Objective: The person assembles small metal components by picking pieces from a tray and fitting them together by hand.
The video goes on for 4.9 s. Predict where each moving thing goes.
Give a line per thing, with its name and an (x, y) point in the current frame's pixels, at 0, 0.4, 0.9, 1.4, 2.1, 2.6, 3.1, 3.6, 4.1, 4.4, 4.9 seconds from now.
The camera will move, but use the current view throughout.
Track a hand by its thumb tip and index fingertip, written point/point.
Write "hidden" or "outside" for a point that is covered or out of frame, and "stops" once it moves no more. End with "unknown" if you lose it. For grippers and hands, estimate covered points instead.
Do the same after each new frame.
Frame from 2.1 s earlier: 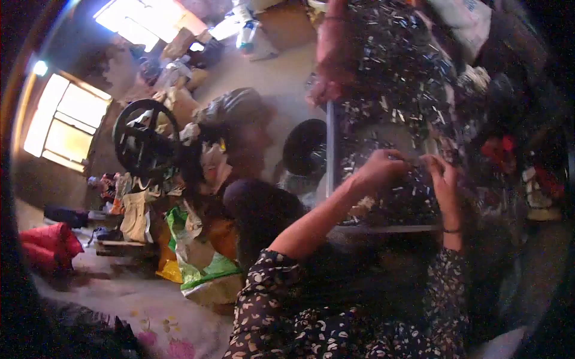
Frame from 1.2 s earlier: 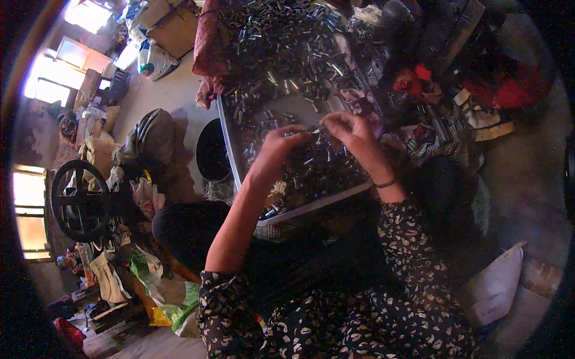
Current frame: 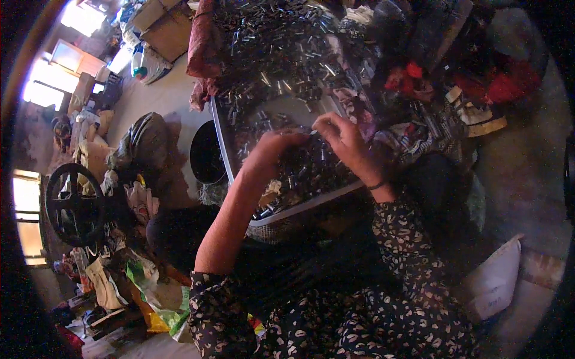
hand wheel with red cloth wrap: (499, 49) (499, 49) (499, 49) (499, 49) (499, 49) (499, 49) (510, 59) (504, 58) (493, 31) (485, 16) (501, 26)
handful of small metal tubes: (295, 136) (307, 140) (305, 145) (340, 138) (333, 129) (305, 125) (351, 103) (345, 81) (361, 72) (365, 75) (298, 95)
small metal pin: (314, 132) (326, 131) (367, 111) hidden hidden hidden hidden hidden hidden hidden hidden
left hand: (304, 137)/(309, 136) (315, 139)/(318, 139) (314, 139)/(323, 141) (348, 133)/(351, 134) (343, 130)/(337, 127) (312, 120)/(314, 120) (353, 102)/(357, 103) (353, 76)/(356, 84) (365, 66)/(364, 72) (367, 68)/(366, 77) (291, 79)/(305, 84)
right hand: (318, 126)/(319, 122) (333, 123)/(328, 126) (377, 104)/(379, 103) (377, 110)/(375, 109) (350, 115)/(348, 117) (436, 85)/(441, 75) (521, 64)/(543, 75) (520, 49)/(532, 56) (528, 67)/(537, 71) (521, 68)/(535, 74) (428, 72)/(430, 56)

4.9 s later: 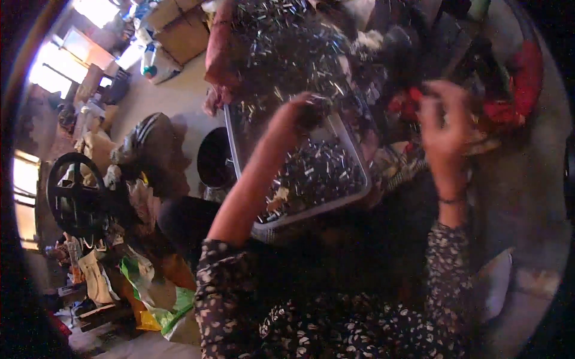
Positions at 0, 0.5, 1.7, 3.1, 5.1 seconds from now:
handful of small metal tubes: (310, 112) (235, 139) hidden hidden hidden
left hand: (305, 96)/(318, 102) (227, 123)/(244, 119) (265, 124)/(278, 122) (295, 112)/(293, 112) (316, 147)/(319, 147)
right hand: (430, 101)/(433, 87) (320, 128)/(319, 118) (339, 114)/(338, 110) (341, 122)/(338, 115) (329, 133)/(327, 136)

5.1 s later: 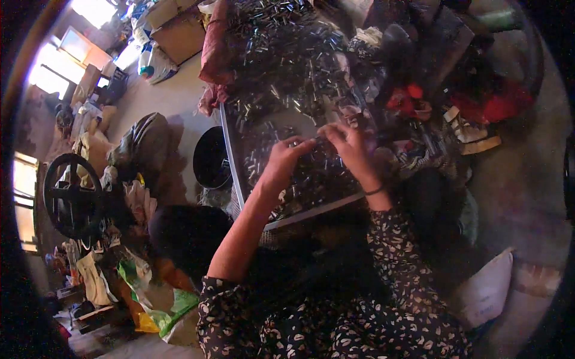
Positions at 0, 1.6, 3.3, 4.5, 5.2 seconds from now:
hand wheel with red cloth wrap: (501, 58) (501, 58) (499, 74) (477, 66) (477, 66)
left hand: (312, 143)/(315, 143) (228, 112)/(234, 114) (365, 82)/(362, 92) (286, 143)/(289, 135) (291, 133)/(295, 130)
right hand: (325, 129)/(323, 132) (485, 119)/(484, 109) (515, 44)/(527, 46) (327, 173)/(322, 160) (335, 152)/(333, 142)

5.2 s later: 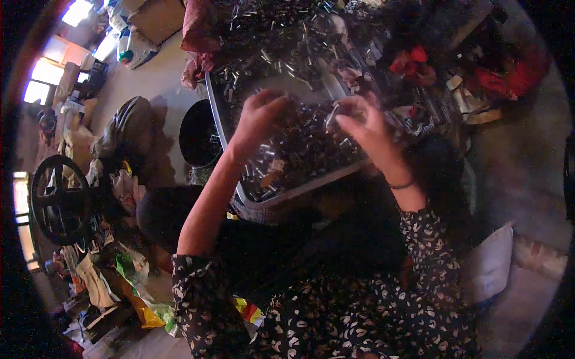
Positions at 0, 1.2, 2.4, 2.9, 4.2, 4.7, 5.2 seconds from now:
handful of small metal tubes: (280, 108) (243, 121) (275, 113) (289, 117) (330, 96) (323, 94) (313, 102)
left hand: (287, 99)/(291, 96) (229, 102)/(243, 99) (283, 117)/(280, 110) (297, 124)/(296, 113) (324, 104)/(321, 93) (334, 100)/(327, 93) (314, 93)/(323, 89)
right hand: (338, 119)/(335, 107) (311, 80)/(309, 78) (301, 103)/(293, 95) (330, 91)/(327, 86) (351, 81)/(345, 78) (349, 81)/(344, 77) (343, 81)/(341, 75)

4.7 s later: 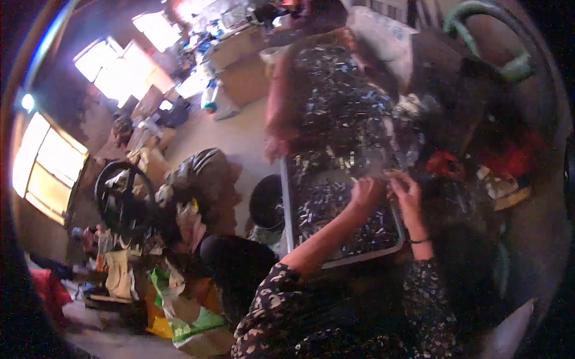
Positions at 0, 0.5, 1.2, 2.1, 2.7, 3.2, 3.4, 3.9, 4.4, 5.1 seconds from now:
hand wheel with red cloth wrap: (496, 90) (496, 90) (496, 90) (496, 90) (496, 90) (496, 90) (496, 90) (496, 90) (523, 124) (525, 119)
handful of small metal tubes: (377, 187) (367, 194) (368, 193) (364, 201) (372, 200) (393, 195) (400, 195) (401, 188) (402, 160) (410, 150)
left hand: (385, 192)/(381, 186) (368, 187)/(376, 184) (373, 187)/(376, 191) (370, 198)/(374, 199) (376, 195)/(381, 198) (401, 194)/(404, 194) (408, 196)/(407, 196) (408, 190)/(409, 190) (407, 157)/(407, 164) (417, 149)/(414, 148)
right hand: (395, 180)/(392, 175) (390, 179)/(391, 174) (392, 181)/(390, 180) (386, 186)/(382, 189) (403, 186)/(398, 188) (421, 184)/(419, 186) (418, 187)/(414, 188) (523, 180)/(538, 174) (532, 131)/(553, 129) unknown

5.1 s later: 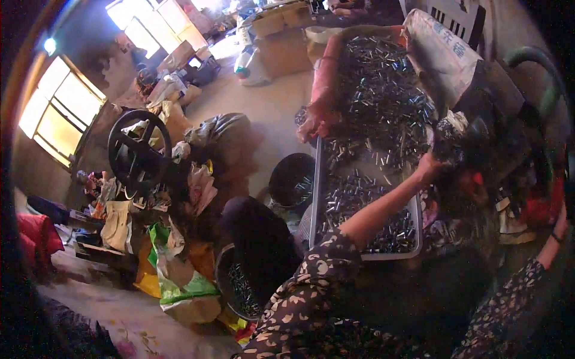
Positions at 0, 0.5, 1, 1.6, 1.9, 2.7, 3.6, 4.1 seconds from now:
handful of small metal tubes: (442, 163) (440, 164) (350, 174) (350, 177) hidden hidden hidden hidden
left hand: (450, 164)/(446, 162) (448, 158)/(445, 163) (350, 156)/(359, 157) (345, 161)/(355, 161) (362, 195)/(371, 190) (354, 169)/(366, 177) (379, 200)/(385, 201) (383, 207)/(385, 207)

